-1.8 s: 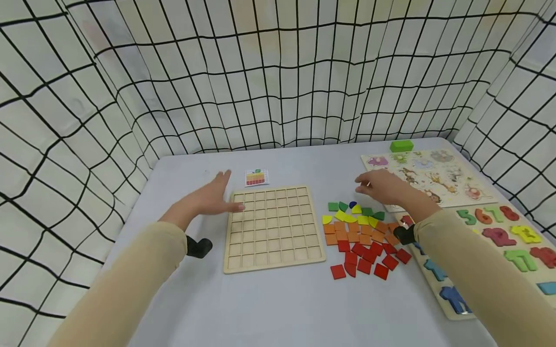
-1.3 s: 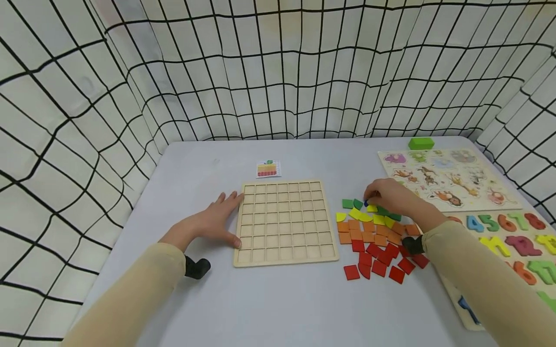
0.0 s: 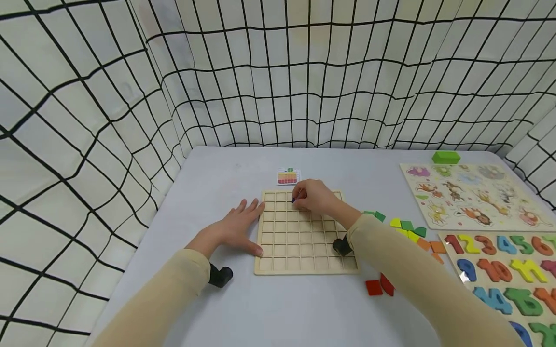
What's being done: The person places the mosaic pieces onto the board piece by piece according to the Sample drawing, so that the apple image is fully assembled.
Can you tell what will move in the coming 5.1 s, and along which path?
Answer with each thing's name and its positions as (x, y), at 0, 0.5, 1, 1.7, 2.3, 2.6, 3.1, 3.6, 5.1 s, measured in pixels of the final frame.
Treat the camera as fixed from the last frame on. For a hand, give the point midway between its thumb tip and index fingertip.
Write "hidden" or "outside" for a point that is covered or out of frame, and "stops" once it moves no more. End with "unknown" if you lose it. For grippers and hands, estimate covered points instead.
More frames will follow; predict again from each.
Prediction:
green quarter-circle mosaic piece: (380, 217) (380, 217) (380, 217) (380, 217) (380, 217) (379, 214) (379, 204) (311, 193) (303, 197)
right hand: (283, 201) (279, 204) (278, 207) (317, 190) (358, 213) (362, 214) (362, 206) (304, 192) (323, 194)

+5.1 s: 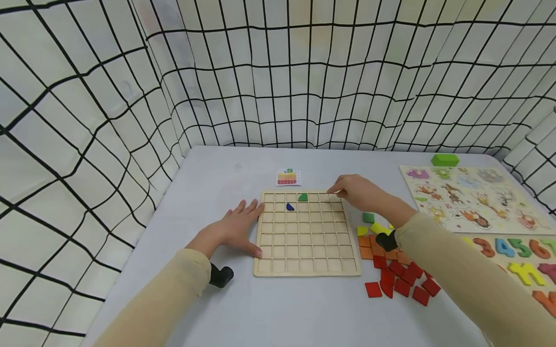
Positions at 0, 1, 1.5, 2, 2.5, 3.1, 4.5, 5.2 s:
green square mosaic piece: (368, 218) (343, 199) (312, 197) stops
green quarter-circle mosaic piece: (420, 233) (420, 233) (420, 233) (420, 233) (420, 233) (419, 231) (321, 207) (313, 205)
right hand: (323, 195) (334, 199) (302, 193) (305, 193) (380, 209) (399, 227) (312, 202) (307, 203)

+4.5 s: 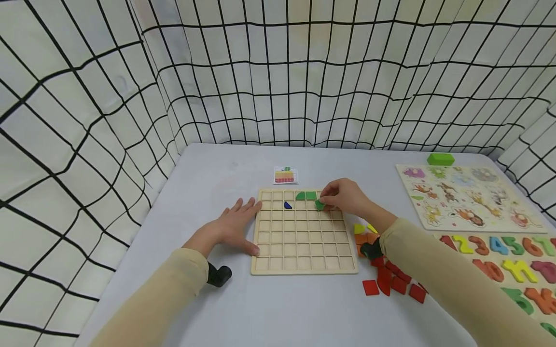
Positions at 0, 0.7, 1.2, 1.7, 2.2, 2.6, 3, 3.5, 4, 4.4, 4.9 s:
green square mosaic piece: (404, 225) (404, 225) (404, 225) (404, 225) (403, 223) (346, 203) (300, 203) stops
right hand: (310, 201) (305, 202) (313, 199) (378, 215) (387, 220) (335, 201) (290, 199) (288, 202) (292, 202) (341, 207) (345, 228)

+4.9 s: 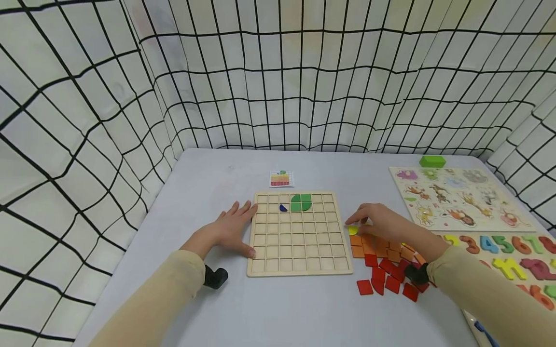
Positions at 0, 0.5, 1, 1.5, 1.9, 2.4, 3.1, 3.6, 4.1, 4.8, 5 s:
yellow quarter-circle mosaic piece: (353, 229) (349, 218) (284, 216) (260, 217) stops
yellow square mosaic piece: (368, 227) (368, 227) (368, 227) (368, 227) (368, 227) (368, 227) (368, 227) (368, 227) (367, 226) (306, 215) (285, 217)
right hand: (340, 229) (333, 222) (275, 214) (250, 214) (249, 217) (262, 215) (364, 220) (355, 227) (354, 227) (298, 212) (277, 214)

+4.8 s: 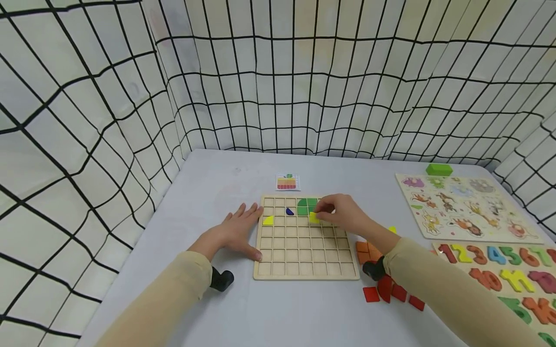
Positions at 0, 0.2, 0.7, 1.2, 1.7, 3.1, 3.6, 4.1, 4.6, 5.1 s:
yellow square mosaic piece: (314, 219) (292, 220) (280, 220) stops
yellow quarter-circle mosaic piece: (393, 230) (393, 230) (393, 230) (393, 230) hidden (340, 217) (296, 220) (290, 219) stops
right hand: (305, 216) (284, 216) (270, 216) (268, 219) (307, 210) (328, 215) (285, 217) (280, 217) (279, 220) (285, 216)

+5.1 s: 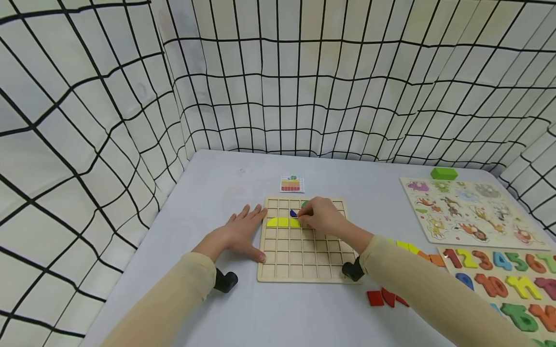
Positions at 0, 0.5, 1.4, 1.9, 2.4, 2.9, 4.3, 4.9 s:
yellow quarter-circle mosaic piece: (389, 243) (389, 243) (384, 238) (348, 226) (311, 221) stops
right hand: (289, 218) (353, 221) (369, 239) (333, 220) (300, 218) (294, 221) (381, 237) (387, 243)

